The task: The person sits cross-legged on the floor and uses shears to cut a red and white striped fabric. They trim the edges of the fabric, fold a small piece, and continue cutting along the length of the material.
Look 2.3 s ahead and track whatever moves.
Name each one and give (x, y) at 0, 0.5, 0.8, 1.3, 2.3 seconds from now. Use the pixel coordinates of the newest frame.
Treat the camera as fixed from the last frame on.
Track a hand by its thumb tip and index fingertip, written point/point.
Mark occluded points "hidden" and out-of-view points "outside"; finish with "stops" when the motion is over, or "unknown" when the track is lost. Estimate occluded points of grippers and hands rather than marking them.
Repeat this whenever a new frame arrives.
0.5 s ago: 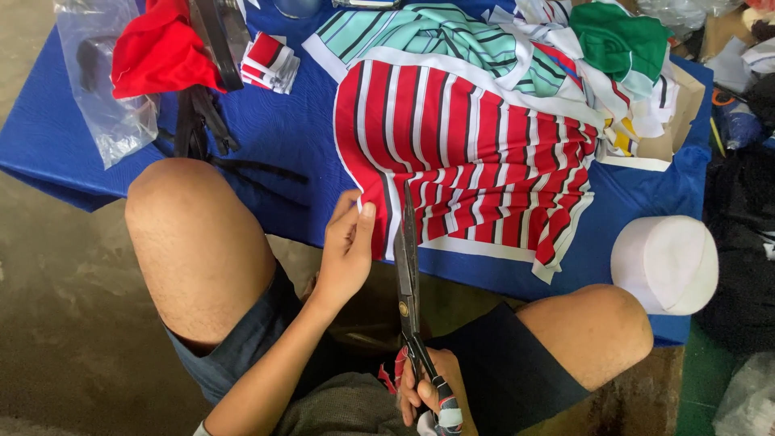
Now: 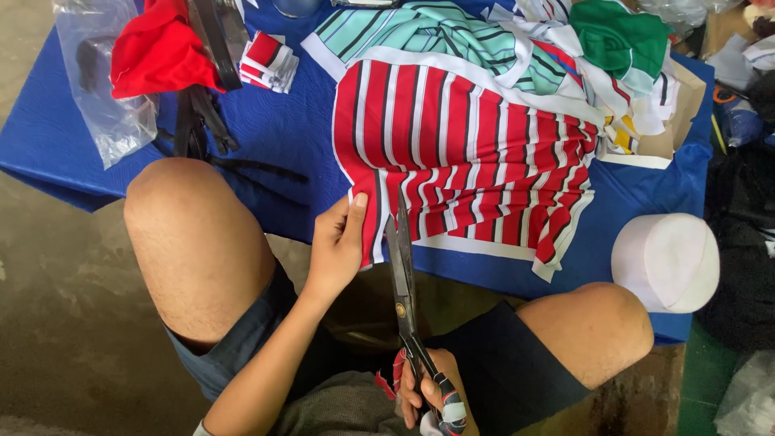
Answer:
left hand: (363, 199)/(374, 223) (381, 219)/(378, 246) (388, 224)/(391, 243) (386, 226)/(397, 237) (391, 192)/(401, 213)
right hand: (421, 384)/(406, 385) (424, 388)/(406, 385) (426, 385)/(407, 383) (429, 391)/(410, 383) (400, 383)/(407, 385)

